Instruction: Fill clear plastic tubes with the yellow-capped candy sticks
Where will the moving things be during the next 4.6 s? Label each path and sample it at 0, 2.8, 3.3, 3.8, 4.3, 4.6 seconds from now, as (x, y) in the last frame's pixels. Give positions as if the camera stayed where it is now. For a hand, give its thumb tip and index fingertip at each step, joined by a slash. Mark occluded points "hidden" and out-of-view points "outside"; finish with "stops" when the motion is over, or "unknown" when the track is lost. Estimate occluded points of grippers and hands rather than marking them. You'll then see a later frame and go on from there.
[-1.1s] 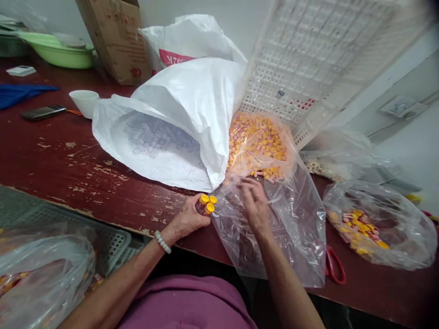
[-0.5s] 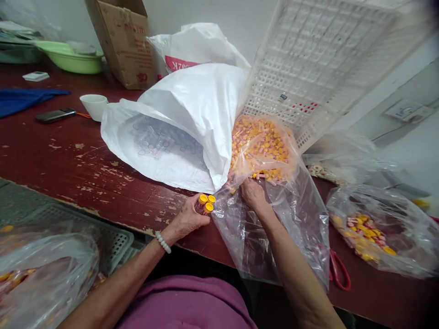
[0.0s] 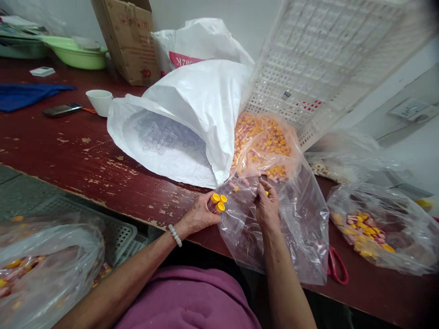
left hand: (220, 217)/(223, 205) (26, 258)/(11, 252) (156, 141)/(151, 131) (178, 160)/(180, 153) (169, 167)/(172, 154) (178, 162)/(176, 152)
right hand: (260, 184)/(260, 182) (180, 179)/(176, 172) (203, 158)/(209, 145) (201, 162)/(198, 159) (173, 206)/(170, 190) (180, 197)/(174, 188)

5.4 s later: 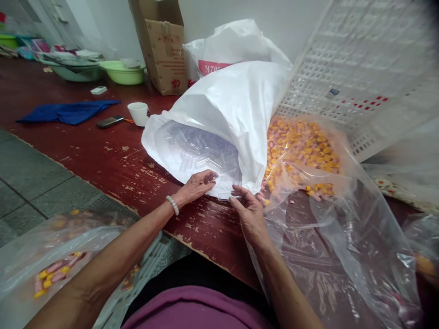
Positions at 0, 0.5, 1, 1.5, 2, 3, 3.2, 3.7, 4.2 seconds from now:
bunch of clear plastic tubes: (215, 183) (218, 197) (217, 204) (202, 198) (191, 191) (216, 199) (219, 198) (218, 203) (218, 203)
left hand: (214, 184)/(219, 178) (221, 212)/(230, 188) (224, 217)/(226, 187) (207, 199)/(213, 188) (200, 186)/(200, 184) (226, 214)/(226, 191) (232, 211)/(228, 194) (233, 216)/(229, 201) (234, 215)/(228, 201)
right hand: (231, 198)/(233, 187) (221, 203)/(226, 189) (238, 186)/(237, 181) (220, 199)/(210, 195) (230, 178)/(226, 172) (221, 209)/(216, 207) (257, 206)/(250, 204) (267, 185)/(270, 181) (268, 187)/(267, 185)

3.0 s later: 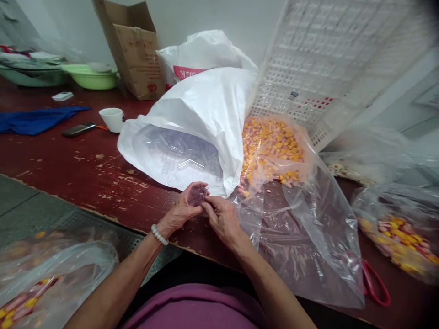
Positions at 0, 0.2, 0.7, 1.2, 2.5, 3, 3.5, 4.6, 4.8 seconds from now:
bunch of clear plastic tubes: (198, 196) (200, 194) (200, 199) (200, 199) (226, 214) (216, 210) (225, 219) (224, 221) (230, 224)
yellow-capped candy stick: hidden hidden hidden hidden hidden hidden (253, 203) (233, 216) (238, 220)
yellow-capped candy stick: hidden hidden hidden hidden hidden hidden hidden (275, 198) (254, 206)
left hand: (208, 208)/(206, 187) (214, 205)/(209, 190) (214, 209)/(210, 196) (215, 208)/(210, 196) (236, 227)/(235, 214) (224, 227)/(227, 209) (229, 235)/(236, 215) (226, 232)/(233, 218) (228, 236)/(238, 221)
right hand: (203, 204)/(199, 203) (234, 197)/(228, 196) (245, 178)/(248, 175) (246, 180)/(246, 179) (250, 217)/(242, 207) (262, 206)/(256, 200) (259, 206)/(256, 200) (273, 199)/(271, 198) (257, 208)/(257, 204)

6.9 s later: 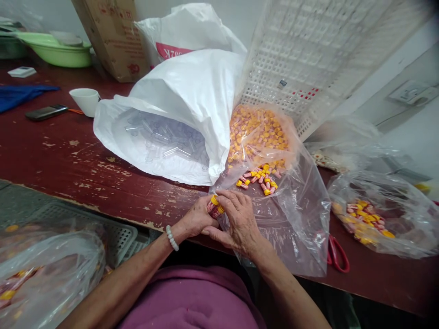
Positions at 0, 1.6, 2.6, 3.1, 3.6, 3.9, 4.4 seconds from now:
right hand: (207, 228)/(214, 201) (155, 249)/(142, 228) (188, 162)/(184, 156) (181, 165)/(177, 160) (179, 159)/(174, 155) (182, 161)/(181, 163) (177, 155)/(170, 150)

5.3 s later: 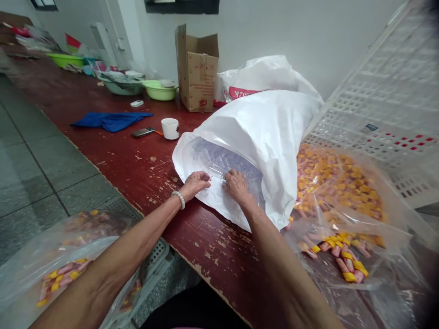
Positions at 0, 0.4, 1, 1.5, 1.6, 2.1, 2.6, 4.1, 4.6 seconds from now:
bunch of clear plastic tubes: (216, 177) (223, 192) (227, 205) (231, 218) (233, 220) (239, 224) (247, 233) (260, 250) (264, 253)
left hand: (210, 185)/(210, 182) (226, 206)/(230, 185) (233, 216)/(232, 198) (241, 233)/(237, 211) (245, 239)/(240, 214) (254, 242)/(247, 219) (259, 249)/(255, 228) (270, 270)/(267, 247) (271, 270)/(273, 250)
right hand: (227, 184)/(224, 181) (221, 190)/(225, 184) (229, 212)/(235, 196) (253, 221)/(255, 217) (249, 226)/(249, 220) (251, 244)/(245, 236) (307, 249)/(302, 240) (316, 245)/(311, 242) (292, 277)/(291, 254)

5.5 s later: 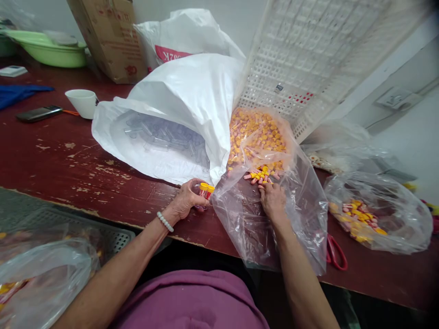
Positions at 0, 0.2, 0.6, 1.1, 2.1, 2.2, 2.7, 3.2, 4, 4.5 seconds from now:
bunch of clear plastic tubes: (202, 192) (207, 196) (205, 195) (206, 197) (207, 198) (208, 198) (208, 197) (209, 199) (209, 200) (199, 202)
left hand: (211, 203)/(208, 187) (212, 208)/(211, 190) (211, 205)/(210, 193) (211, 206)/(210, 191) (212, 208)/(213, 192) (212, 208)/(212, 193) (212, 208)/(212, 194) (212, 209)/(213, 194) (211, 209)/(212, 198) (205, 219)/(207, 202)
right hand: (262, 187)/(263, 187) (247, 186)/(244, 181) (210, 199)/(200, 188) (227, 202)/(216, 188) (221, 192)/(212, 182) (228, 193)/(216, 182) (250, 187)/(244, 179) (262, 181)/(260, 180) (223, 196)/(207, 192) (197, 227)/(204, 184)

